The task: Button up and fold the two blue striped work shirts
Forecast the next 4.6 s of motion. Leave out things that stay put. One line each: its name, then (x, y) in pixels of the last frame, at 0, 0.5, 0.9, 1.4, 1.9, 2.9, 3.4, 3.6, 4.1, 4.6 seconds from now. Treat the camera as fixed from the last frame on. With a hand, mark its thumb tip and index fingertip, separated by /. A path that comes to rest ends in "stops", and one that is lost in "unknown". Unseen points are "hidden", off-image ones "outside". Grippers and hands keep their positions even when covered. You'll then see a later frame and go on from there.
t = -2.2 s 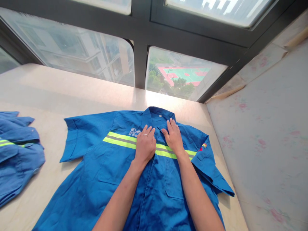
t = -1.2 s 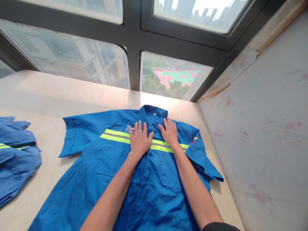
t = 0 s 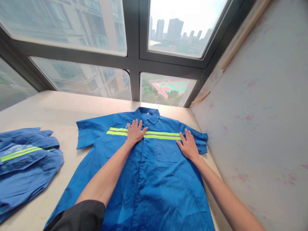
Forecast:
blue work shirt with yellow reflective stripes: (141, 170) (141, 170) (141, 170) (141, 170) (141, 170) (141, 170) (141, 170) (141, 170) (141, 170) (140, 160)
left hand: (147, 128)/(141, 121) (140, 128)/(132, 120) (117, 126)/(110, 121) (116, 123)/(110, 118) (117, 123)/(110, 118) (116, 119)/(104, 118) (136, 118)/(131, 113) (135, 118)/(131, 112) (134, 118)/(130, 112) (160, 125)/(160, 120)
right hand: (178, 141)/(181, 133) (181, 140)/(186, 133) (182, 139)/(186, 133) (185, 151)/(192, 143) (179, 136)/(186, 131) (179, 132)/(185, 129) (166, 123)/(168, 118) (168, 123)/(171, 118) (179, 121)/(183, 119) (194, 132)/(193, 129)

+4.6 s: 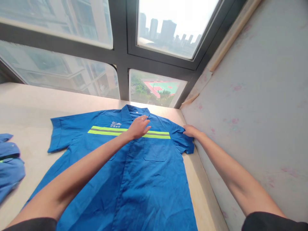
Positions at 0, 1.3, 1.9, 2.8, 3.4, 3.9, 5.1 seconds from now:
blue work shirt with yellow reflective stripes: (125, 166) (130, 167) (128, 165) (142, 165) (141, 164) (141, 165) (142, 162)
left hand: (149, 127)/(149, 122) (154, 128)/(157, 121) (177, 132)/(174, 124) (112, 128)/(112, 122) (80, 126)/(71, 129) (111, 124)/(114, 127) (81, 153)/(89, 145)
right hand: (183, 133)/(183, 130) (172, 150)/(171, 138) (169, 154)/(172, 143) (178, 151)/(176, 145) (102, 141)/(100, 135) (120, 126)/(122, 120) (103, 124)/(107, 116)

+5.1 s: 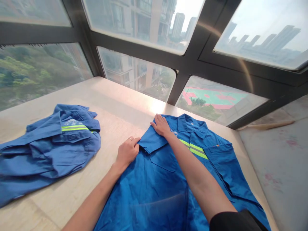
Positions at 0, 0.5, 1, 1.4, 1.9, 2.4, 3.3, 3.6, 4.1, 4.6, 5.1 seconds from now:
blue work shirt with yellow reflective stripes: (183, 176) (184, 178) (184, 179) (182, 188) (182, 188) (182, 188) (182, 188) (182, 188) (185, 195) (194, 220) outside
left hand: (136, 144)/(141, 139) (144, 139)/(144, 131) (160, 140)/(155, 128) (160, 139)/(156, 128) (162, 138)/(156, 126) (163, 142)/(160, 131) (175, 220)/(172, 191) (173, 226)/(170, 197) outside outside unknown

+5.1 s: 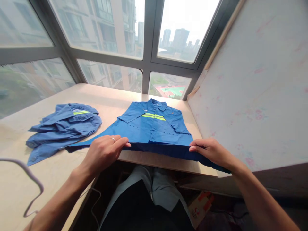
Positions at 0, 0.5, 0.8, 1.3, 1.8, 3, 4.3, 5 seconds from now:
blue work shirt with yellow reflective stripes: (153, 128) (153, 136) (150, 139) (149, 130) (149, 130) (152, 136) stops
left hand: (127, 143)/(126, 145) (133, 110)/(124, 111) (136, 111)/(128, 113) (138, 95)/(133, 100) (136, 94)/(133, 101) (149, 112)/(147, 107) (131, 115)/(127, 110) (124, 133)/(119, 128)
right hand: (189, 147)/(191, 153) (194, 122)/(195, 128) (179, 120)/(179, 123) (173, 105)/(174, 107) (172, 105)/(174, 107) (151, 113)/(152, 108) (170, 124)/(169, 117) (174, 142)/(175, 135)

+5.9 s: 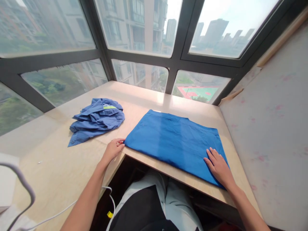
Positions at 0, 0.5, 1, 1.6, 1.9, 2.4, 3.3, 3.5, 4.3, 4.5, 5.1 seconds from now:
blue work shirt with yellow reflective stripes: (177, 141) (177, 142) (177, 143) (181, 144) (185, 144) (184, 147) (174, 141) (174, 145) (178, 145) (178, 145) (181, 144)
left hand: (125, 145)/(125, 141) (124, 140)/(124, 141) (129, 141)/(124, 143) (134, 134)/(132, 133) (145, 133)/(145, 126) (156, 145)/(162, 130) (193, 160)/(197, 151) (196, 166)/(201, 157) (209, 178)/(210, 165) (210, 184)/(211, 167) (213, 177)/(212, 165)
right hand: (205, 159)/(205, 150) (206, 159)/(206, 150) (206, 160)/(206, 151) (202, 156)/(204, 150) (163, 122)/(163, 123) unknown

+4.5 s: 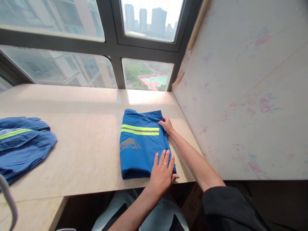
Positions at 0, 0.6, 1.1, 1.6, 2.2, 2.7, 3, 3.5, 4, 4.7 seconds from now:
left hand: (176, 173)/(174, 156) (176, 166)/(174, 155) (181, 175)/(175, 157) (129, 177)/(123, 168) (111, 181)/(126, 163) (123, 158)/(122, 148) (141, 160)/(136, 144) (138, 166)/(134, 150) (136, 168)/(129, 155) (121, 138)/(119, 130)
right hand: (159, 123)/(158, 120) (160, 122)/(160, 118) (155, 127)/(158, 116) (150, 135)/(153, 127) (152, 138)/(154, 129) (151, 138)/(153, 129) (130, 128)/(130, 117) (124, 124)/(125, 116) (123, 126)/(125, 116) (125, 124)/(128, 114)

